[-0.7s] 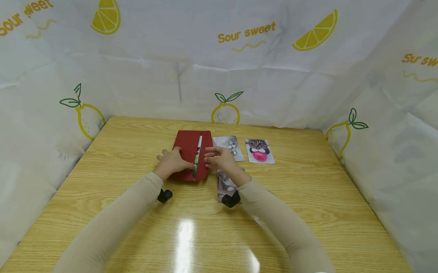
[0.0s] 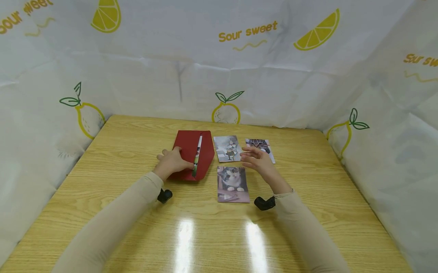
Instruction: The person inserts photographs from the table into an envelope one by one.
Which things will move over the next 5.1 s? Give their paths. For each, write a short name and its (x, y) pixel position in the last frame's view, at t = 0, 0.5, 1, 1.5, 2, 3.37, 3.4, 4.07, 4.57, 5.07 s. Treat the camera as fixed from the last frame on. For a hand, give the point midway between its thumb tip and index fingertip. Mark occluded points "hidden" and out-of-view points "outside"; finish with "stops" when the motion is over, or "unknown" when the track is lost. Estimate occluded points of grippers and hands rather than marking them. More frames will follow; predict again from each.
gray and white cat photograph: (233, 184) (233, 184) (233, 184) (232, 185) (231, 185) (234, 174) (234, 172) (230, 160) (221, 152) (211, 152)
right hand: (247, 153) (252, 167) (250, 172) (249, 173) (250, 174) (258, 159) (258, 158) (254, 147) (248, 140) (238, 140)

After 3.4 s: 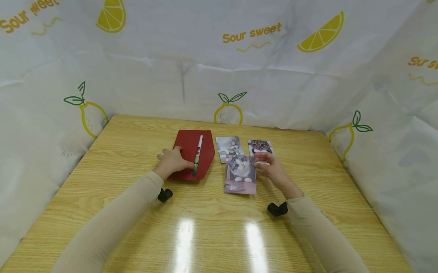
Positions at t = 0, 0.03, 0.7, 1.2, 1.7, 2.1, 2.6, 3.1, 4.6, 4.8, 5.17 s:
gray and white cat photograph: (240, 174) (240, 173) (236, 160) (227, 153) (217, 153) (215, 155) (213, 158) (210, 159) (208, 161) stops
right hand: (260, 160) (260, 159) (257, 148) (251, 140) (241, 141) (237, 143) (235, 146) (232, 146) (227, 148) (226, 148) (224, 150)

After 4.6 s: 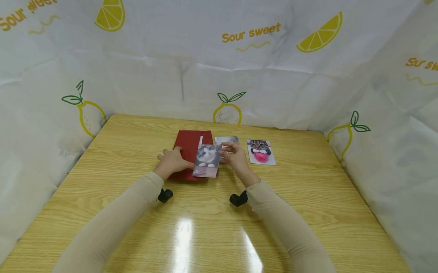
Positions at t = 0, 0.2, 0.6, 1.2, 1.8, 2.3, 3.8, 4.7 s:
right hand: (226, 148) (225, 148) (223, 150) (222, 149) (217, 150) (216, 150) (214, 152) (209, 154)

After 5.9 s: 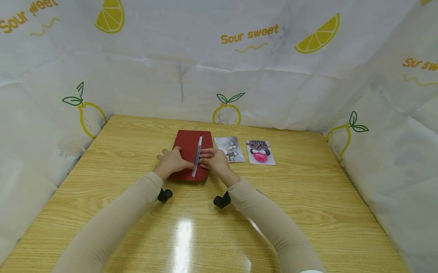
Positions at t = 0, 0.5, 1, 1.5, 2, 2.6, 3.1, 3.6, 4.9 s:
right hand: (204, 156) (206, 155) (223, 143) (262, 137) (284, 146) (281, 155) (277, 158) (276, 159) (284, 156)

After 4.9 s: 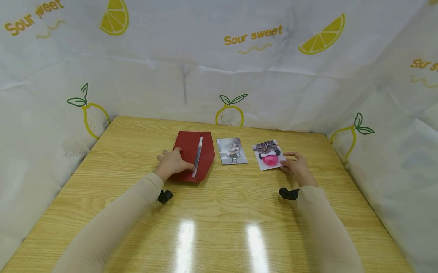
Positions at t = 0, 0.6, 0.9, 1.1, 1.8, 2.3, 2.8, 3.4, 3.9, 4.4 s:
photograph of a cat with a pink bubble: (269, 155) (264, 146) (254, 143) (247, 143) (225, 154) (217, 159) (214, 159) (211, 156) (208, 157) (207, 157)
right hand: (287, 158) (282, 151) (273, 149) (266, 150) (245, 160) (238, 163) (234, 163) (230, 161) (224, 162) (223, 161)

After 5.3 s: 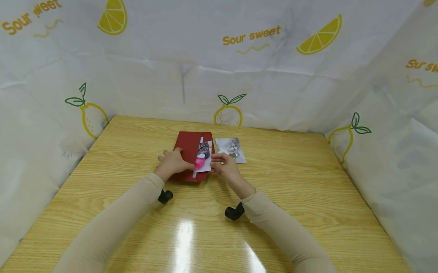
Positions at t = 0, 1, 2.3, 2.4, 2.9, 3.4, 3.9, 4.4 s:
right hand: (215, 160) (211, 161) (208, 162) (208, 162) (207, 162) (207, 161) (223, 148) (249, 139)

